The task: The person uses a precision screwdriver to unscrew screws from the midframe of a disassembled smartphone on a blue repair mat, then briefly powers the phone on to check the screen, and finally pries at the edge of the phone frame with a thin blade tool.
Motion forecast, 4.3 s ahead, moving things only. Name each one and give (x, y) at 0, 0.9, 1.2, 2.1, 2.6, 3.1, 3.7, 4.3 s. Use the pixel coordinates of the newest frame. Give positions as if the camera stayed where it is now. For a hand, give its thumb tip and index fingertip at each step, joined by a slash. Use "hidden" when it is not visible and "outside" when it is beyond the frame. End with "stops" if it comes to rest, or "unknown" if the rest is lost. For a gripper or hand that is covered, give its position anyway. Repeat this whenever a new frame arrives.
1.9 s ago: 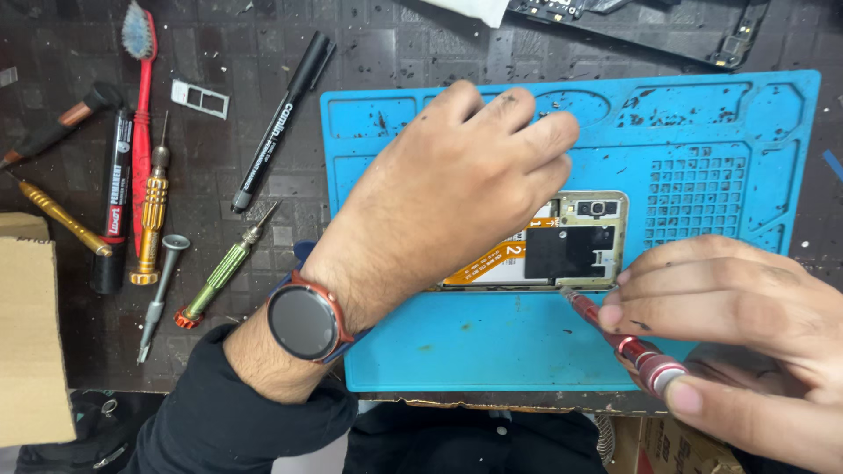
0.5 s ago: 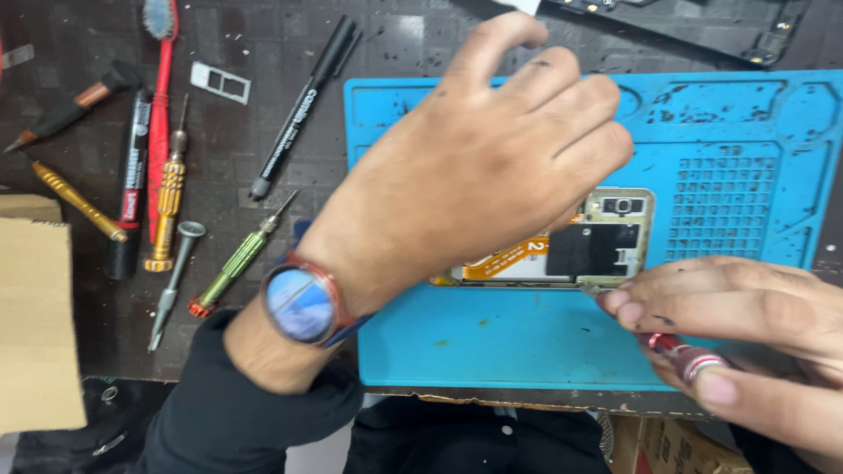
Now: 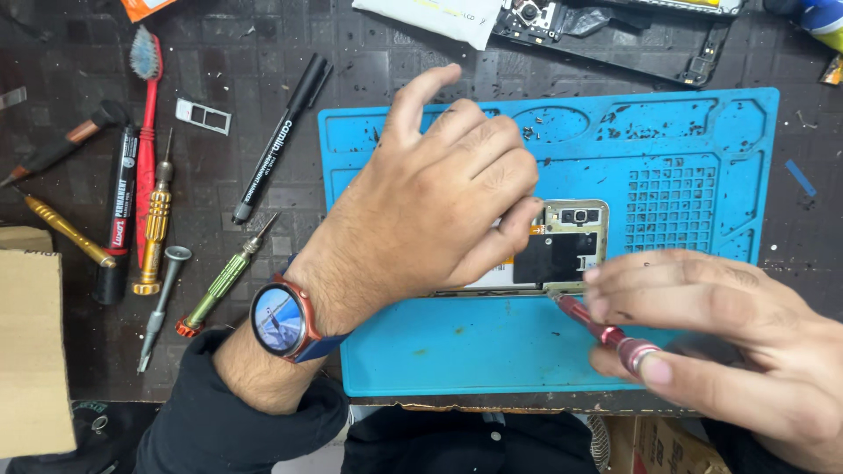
red precision screwdriver: (607, 333) (609, 336) (604, 328) (608, 331) (602, 336) (586, 334) (595, 336) (714, 265)
left hand: (534, 209)/(509, 191) (534, 227)/(554, 217) (538, 247)/(528, 224) (533, 241)/(549, 218) (529, 238)/(547, 220) (533, 239)/(542, 222) (538, 240)/(533, 222) (541, 237)/(543, 218)
right hand: (623, 370)/(606, 329) (644, 371)/(631, 345) (636, 355)/(633, 341) (614, 368)/(629, 356) (612, 370)/(615, 351) (626, 363)/(646, 361) (655, 373)/(612, 320) (707, 257)/(724, 242)

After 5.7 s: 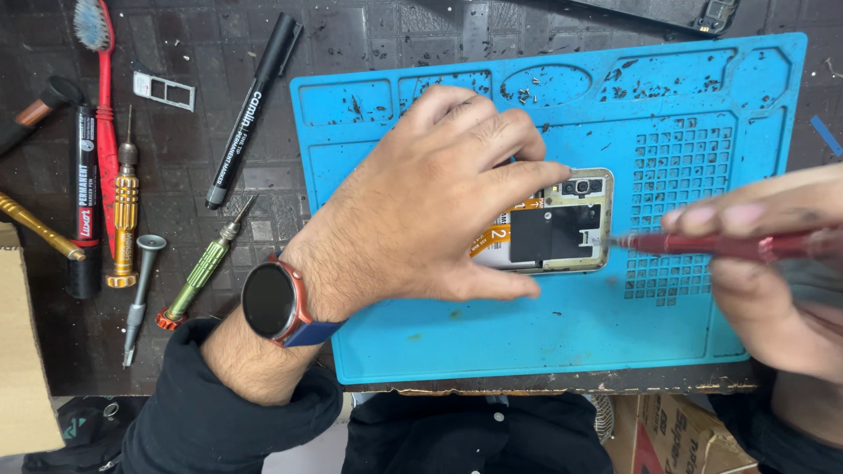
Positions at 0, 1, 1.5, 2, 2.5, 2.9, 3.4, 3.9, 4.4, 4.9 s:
red precision screwdriver: (731, 246) (670, 274) (667, 286) (665, 303) (658, 311) (662, 300) (660, 307) (671, 313) (666, 318) (673, 317)
left hand: (520, 292)/(553, 177) (516, 283)/(560, 173) (514, 283)/(554, 172) (513, 284)/(556, 171) (513, 283)/(554, 172) (514, 278)/(549, 177) (515, 278)/(547, 176) (513, 281)/(550, 178) (515, 282)/(553, 179) (517, 274)/(544, 181)
right hand: (717, 237)/(733, 226) (659, 270)/(705, 250) (655, 277)/(685, 269) (658, 316)/(702, 330) (642, 349)/(683, 339) (658, 307)/(696, 312) (673, 317)/(693, 302) (645, 330)/(691, 330) (680, 330)/(666, 291) (668, 338)/(705, 337)

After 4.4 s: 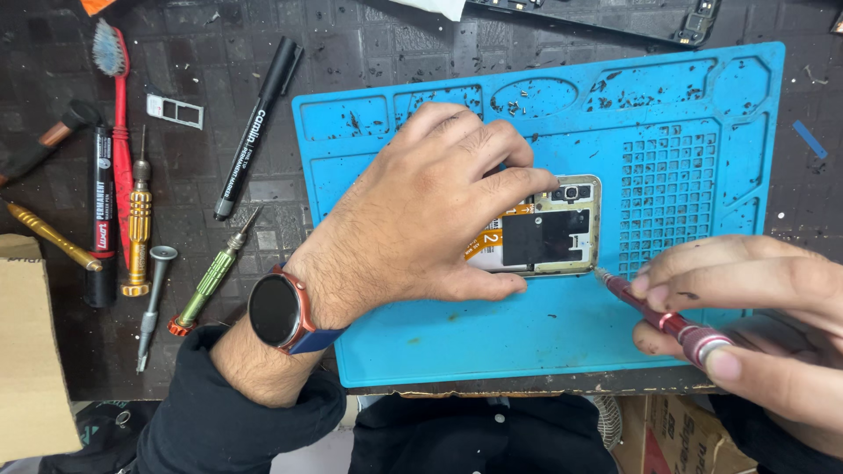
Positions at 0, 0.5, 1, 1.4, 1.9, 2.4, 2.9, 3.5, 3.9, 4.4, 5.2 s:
red precision screwdriver: (661, 319) (666, 317) (662, 307) (659, 306) (661, 298) (663, 304) (661, 308) (658, 306) (658, 317) (739, 124) (659, 121)
left hand: (512, 285)/(545, 185) (514, 278)/(538, 187) (518, 280)/(543, 187) (516, 280)/(543, 185) (516, 280)/(541, 189) (515, 279)/(542, 185) (519, 281)/(546, 183) (515, 282)/(541, 184) (504, 290)/(545, 193) (481, 286)/(479, 177) (495, 286)/(502, 167)
right hand: (675, 331)/(660, 292) (662, 338)/(695, 336) (641, 317)/(676, 294) (647, 313)/(699, 328) (659, 316)/(707, 331) (638, 310)/(686, 333) (644, 313)/(690, 292) (661, 330)/(717, 345) (645, 307)/(646, 275) (795, 176)/(791, 154) (697, 137)/(720, 128)

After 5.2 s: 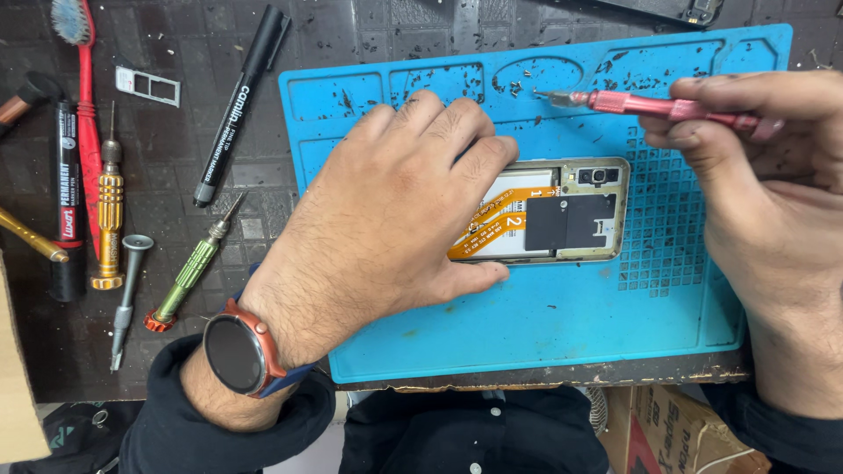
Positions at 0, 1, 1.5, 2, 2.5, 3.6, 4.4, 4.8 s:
red precision screwdriver: (659, 108) (560, 127) (536, 149) (532, 150) (536, 149) hidden (505, 155) (490, 191)
opened smartphone: (508, 215) (508, 217) (496, 220) (493, 221) (492, 220) (538, 178) (486, 234) (515, 219)
left hand: (491, 277)/(501, 153) (430, 278)/(435, 125) (434, 280)/(434, 129) (429, 282)/(436, 132) (428, 282)/(435, 134) (430, 281)/(428, 168) (436, 280)/(435, 161) (437, 278)/(432, 170)
right hand: (697, 125)/(720, 115) (515, 144)/(602, 61) (503, 175)/(572, 102) (498, 179)/(565, 102) (498, 173)/(574, 100) (473, 251)/(447, 228) (465, 188)/(517, 94) (462, 212)/(485, 133)

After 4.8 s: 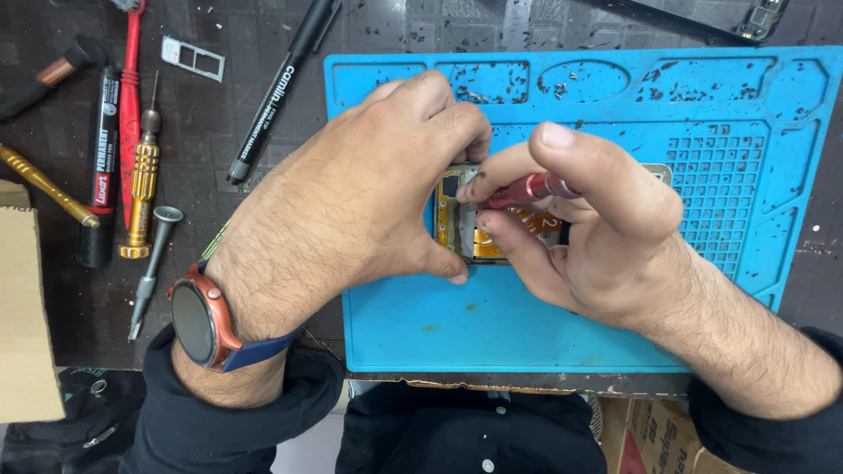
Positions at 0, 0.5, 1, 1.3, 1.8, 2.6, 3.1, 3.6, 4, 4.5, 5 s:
red precision screwdriver: (524, 191) (606, 88) (617, 87) (621, 87) (632, 93) (564, 145) (550, 166) (548, 172) (551, 162) (583, 80) (581, 81)
opened smartphone: (540, 222) (541, 215) (542, 217) (541, 216) (541, 217) (504, 223) (501, 224) (501, 225) (504, 224) (537, 216) (537, 216)
left hand: (454, 275)/(460, 167) (499, 199)/(484, 142) (498, 175)/(470, 153) (502, 176)/(474, 153) (501, 180)/(470, 155) (446, 245)/(462, 144) (447, 240)/(462, 141) (448, 241)/(461, 145) (450, 245)/(465, 146) (464, 212)/(465, 144) (465, 211)/(463, 143)
right hand: (488, 211)/(533, 131) (565, 107)/outside (577, 101)/(709, 12) (581, 106)/(725, 3) (575, 123)/(706, 39) (508, 158)/(621, 78) (498, 166)/(602, 101) (494, 175)/(579, 104) (499, 175)/(588, 102) (544, 103)/(667, 2) (548, 114)/(665, 7)

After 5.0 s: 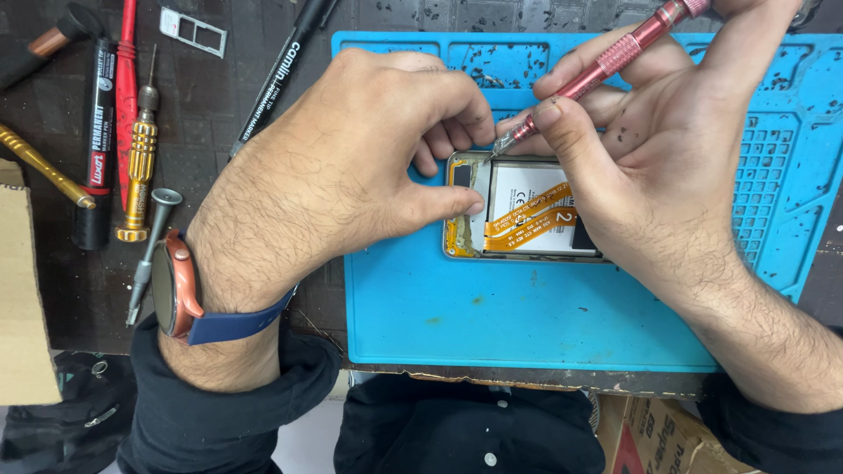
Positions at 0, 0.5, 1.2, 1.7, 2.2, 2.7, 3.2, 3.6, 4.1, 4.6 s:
red precision screwdriver: (601, 68) (603, 72) (521, 165) (502, 163) (553, 167) (536, 182) (530, 174) (515, 189) (526, 180) (521, 167)
opened smartphone: (549, 208) (549, 210) (506, 226) (497, 235) (528, 233) (513, 239) (509, 237) (569, 201) (512, 237) (514, 234)
left hand: (475, 201)/(475, 130) (476, 201)/(477, 129) (470, 198)/(476, 125) (473, 194)/(477, 127) (489, 214)/(478, 146) (477, 206)/(474, 140) (484, 210)/(478, 141) (473, 202)/(470, 142) (479, 203)/(473, 145) (479, 207)/(476, 143)
right hand: (565, 102)/outside (562, 102)/outside (510, 181)/(545, 135) (491, 189)/(526, 157) (512, 178)/(564, 154) (510, 199)/(546, 184) (525, 169)/(536, 159) (483, 205)/(506, 197) (498, 197)/(540, 176) (512, 180)/(533, 155)

